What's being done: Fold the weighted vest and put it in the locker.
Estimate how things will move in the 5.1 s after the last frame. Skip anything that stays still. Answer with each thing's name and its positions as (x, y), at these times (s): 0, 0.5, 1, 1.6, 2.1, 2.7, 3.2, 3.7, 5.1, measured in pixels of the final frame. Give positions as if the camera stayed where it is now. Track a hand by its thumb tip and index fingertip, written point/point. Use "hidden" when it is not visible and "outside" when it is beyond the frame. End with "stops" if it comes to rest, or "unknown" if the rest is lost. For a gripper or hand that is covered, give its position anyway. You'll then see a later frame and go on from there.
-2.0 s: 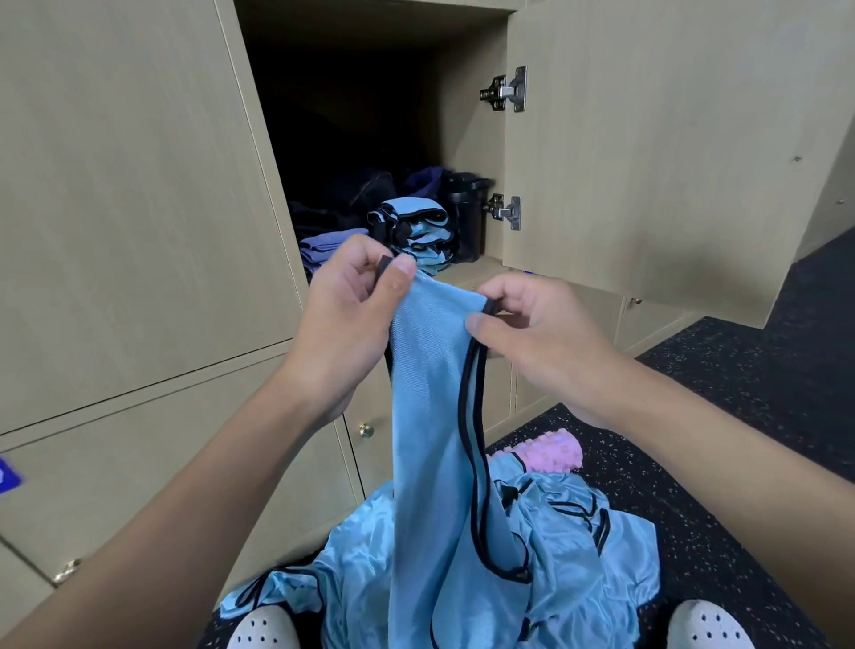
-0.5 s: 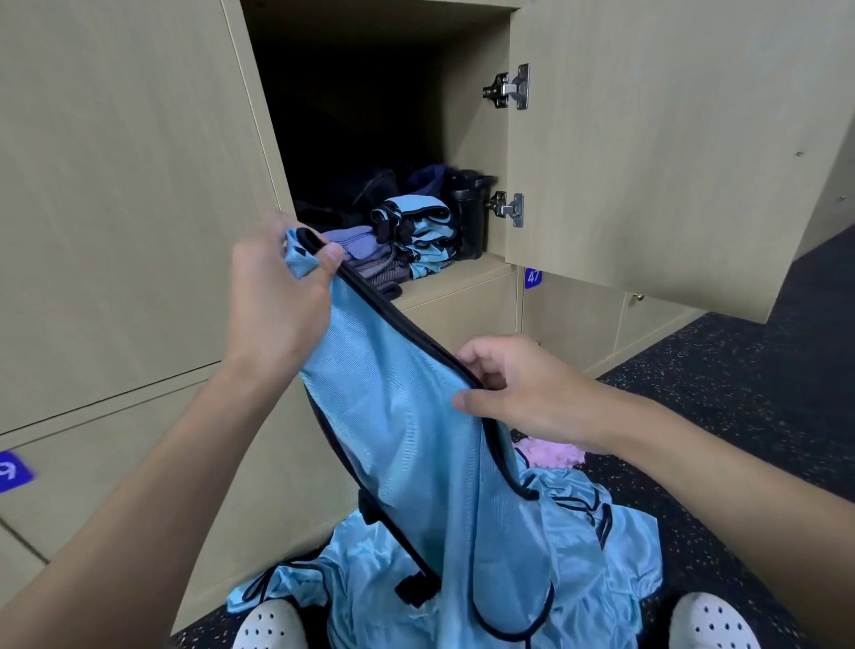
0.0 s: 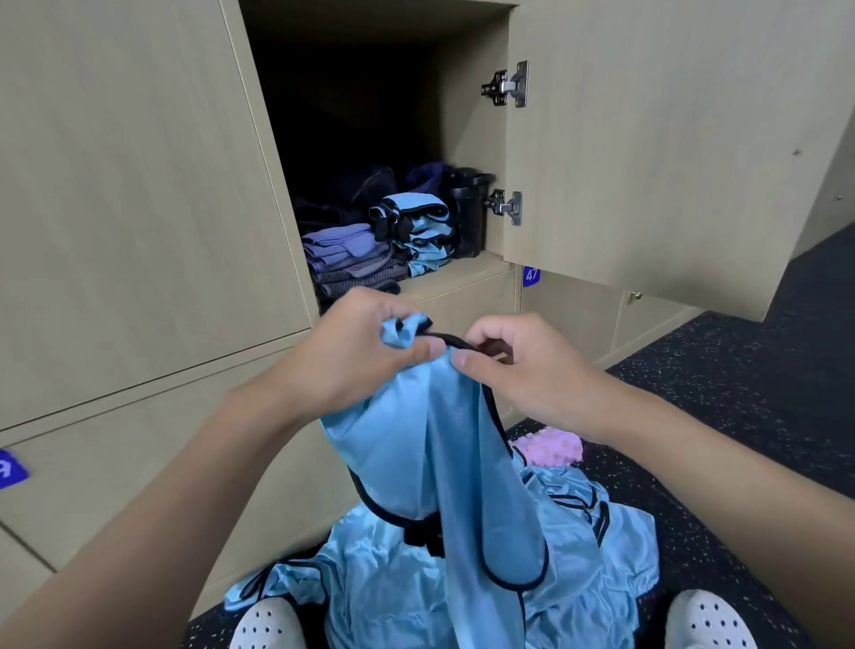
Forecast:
light blue vest with black trim: (448, 468) (431, 458) (419, 443) (442, 449) (445, 479) (427, 457) (436, 484) (458, 481) (494, 430)
left hand: (447, 340)/(397, 353) (367, 281)/(336, 306) (423, 299)/(411, 300) (361, 299)/(352, 295) (473, 391)/(484, 356) (444, 368)/(428, 362) (447, 307)/(433, 333) (460, 303)/(442, 296) (448, 278)/(412, 223)
right hand: (452, 355)/(462, 370) (478, 341)/(479, 351) (427, 379)/(432, 354) (447, 390)/(479, 380) (458, 361)/(455, 342) (486, 333)/(482, 324) (490, 354)/(459, 332) (455, 337)/(448, 341) (512, 244)/(535, 191)

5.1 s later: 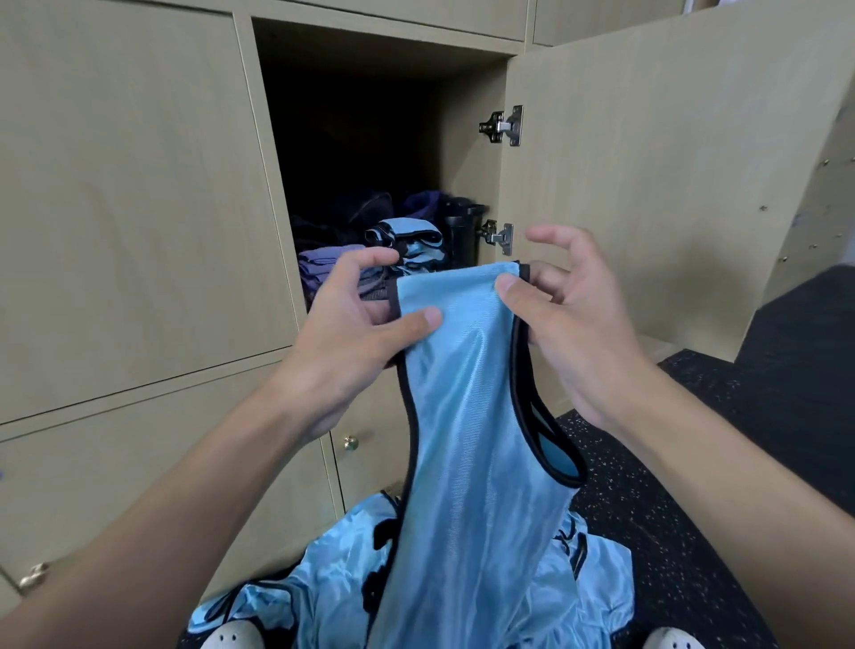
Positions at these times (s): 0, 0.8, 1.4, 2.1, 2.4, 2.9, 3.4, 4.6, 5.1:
light blue vest with black trim: (470, 455) (454, 451) (462, 463) (451, 444) (447, 456) (434, 469) (491, 460) (467, 464) (452, 475)
left hand: (434, 306)/(404, 253) (411, 291)/(350, 235) (460, 330)/(399, 255) (429, 295)/(419, 278) (411, 299)/(399, 291) (415, 303)/(420, 299) (469, 355)/(400, 281) (429, 322)/(396, 264) (415, 324)/(352, 269)
right hand: (495, 279)/(519, 232) (477, 347)/(498, 240) (490, 343)/(504, 242) (487, 334)/(528, 259) (483, 313)/(534, 235) (423, 388)/(455, 278) (484, 309)/(544, 228) (453, 377)/(504, 249) (483, 360)/(511, 257)

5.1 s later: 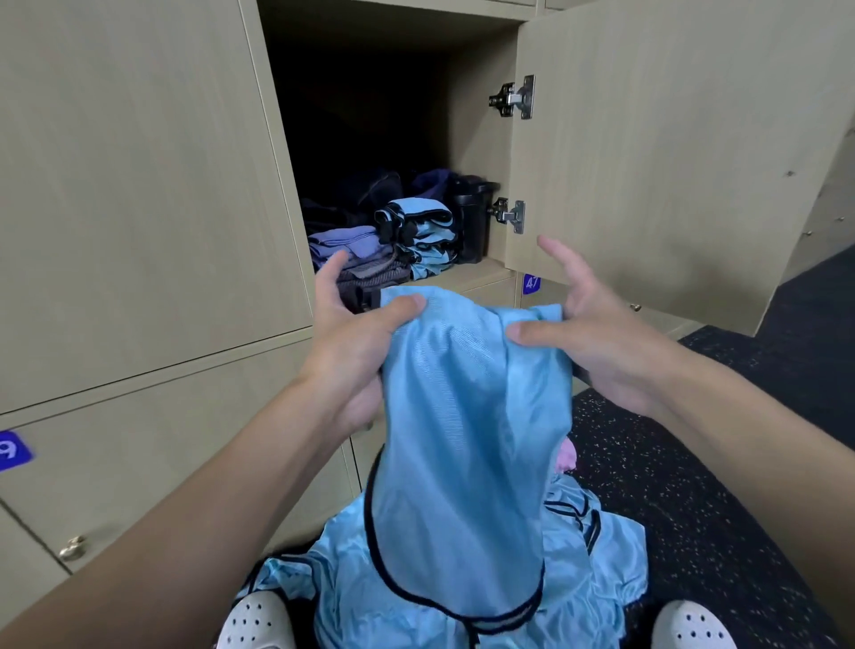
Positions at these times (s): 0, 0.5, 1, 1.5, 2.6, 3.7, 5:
light blue vest with black trim: (468, 448) (458, 428) (476, 438) (457, 443) (461, 408) (469, 450) (476, 462)
left hand: (428, 299)/(363, 246) (416, 312)/(374, 252) (433, 326)/(375, 250) (420, 337)/(390, 254) (416, 340)/(407, 316) (442, 345)/(411, 358) (475, 359)/(473, 361)
right hand: (497, 334)/(525, 230) (502, 330)/(543, 246) (553, 297)/(567, 264) (528, 360)/(519, 314) (541, 325)/(544, 323) (495, 352)/(505, 356) (507, 366)/(496, 338)

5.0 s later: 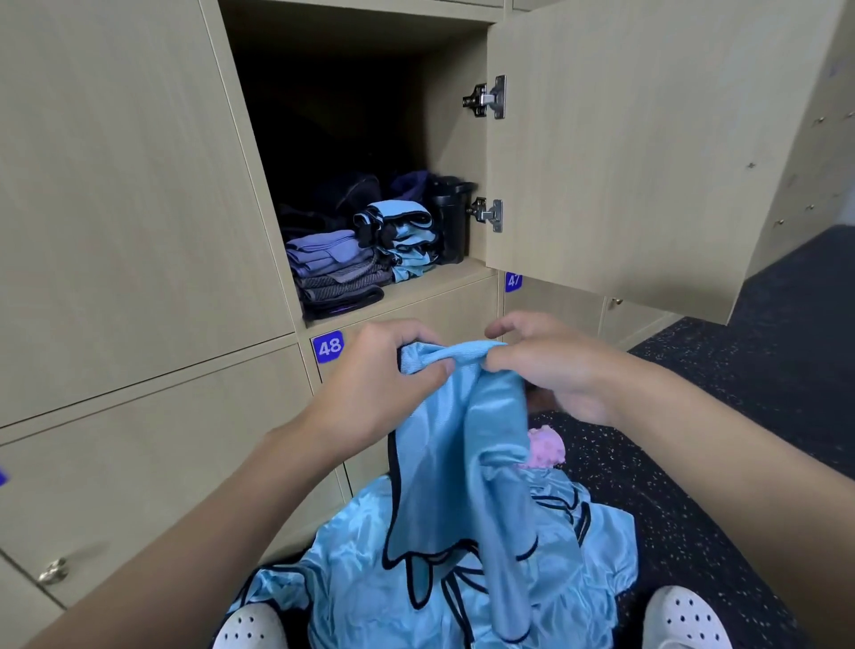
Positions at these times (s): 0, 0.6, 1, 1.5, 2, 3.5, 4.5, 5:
light blue vest with black trim: (457, 462) (453, 428) (438, 426) (435, 398) (453, 405) (439, 299) (381, 196) (382, 206)
left hand: (451, 359)/(449, 362) (428, 345)/(414, 280) (428, 305)/(402, 310) (436, 321)/(381, 273) (454, 359)/(411, 263) (425, 266)/(416, 260) (379, 193)/(361, 178) (378, 205)/(364, 192)
right hand: (484, 365)/(474, 338) (466, 312)/(465, 315) (438, 367)/(457, 295) (445, 385)/(443, 343) (456, 349)/(461, 306) (445, 302)/(450, 252) (385, 192)/(395, 177) (388, 212)/(394, 189)

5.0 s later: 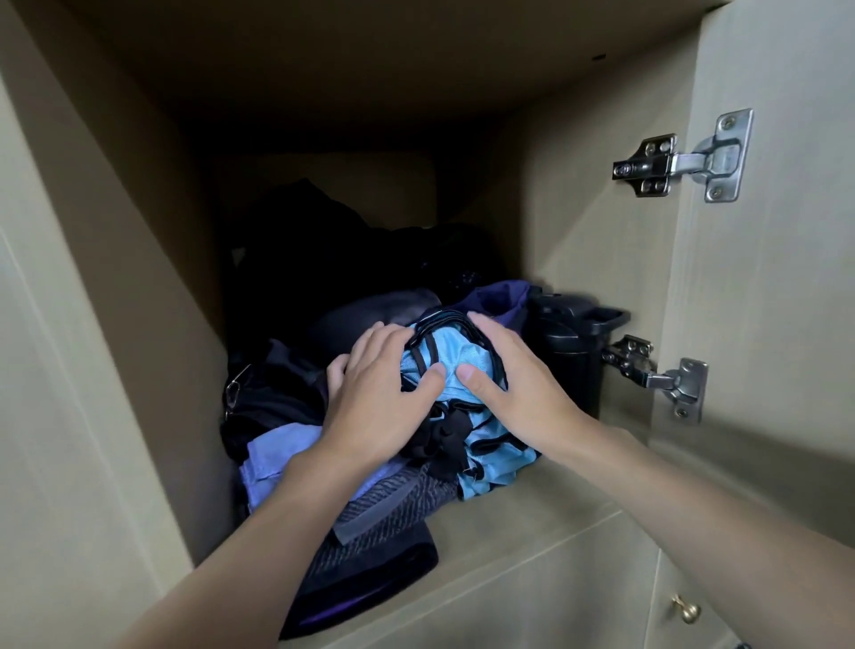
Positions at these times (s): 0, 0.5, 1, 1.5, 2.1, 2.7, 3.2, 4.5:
light blue vest with black trim: (448, 355) (450, 347) (464, 384) stops
left hand: (439, 358)/(417, 324) (443, 344)/(418, 313) (475, 492)/(465, 464) outside outside outside outside unknown
right hand: (457, 367)/(472, 317) (464, 353)/(477, 303) (533, 528)/(541, 456) outside outside outside outside unknown

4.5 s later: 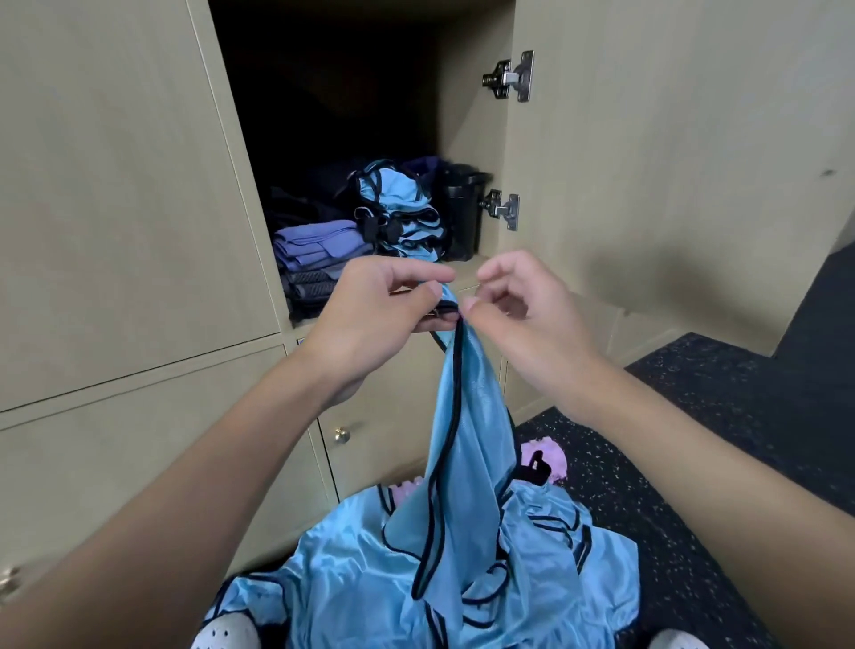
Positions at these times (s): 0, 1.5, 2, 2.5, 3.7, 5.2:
light blue vest with black trim: (465, 468) (479, 427) (459, 424) (485, 444) (442, 461) (449, 481)
left hand: (429, 288)/(452, 277) (458, 305)/(424, 327) (376, 233)/(342, 255) (453, 306)/(405, 326) (417, 353)/(388, 365) (455, 323)/(456, 341)
right hand: (460, 303)/(473, 280) (474, 298)/(473, 312) (496, 307)/(492, 323) (484, 327)/(479, 341) (504, 342)/(531, 370) (520, 331)/(483, 308)

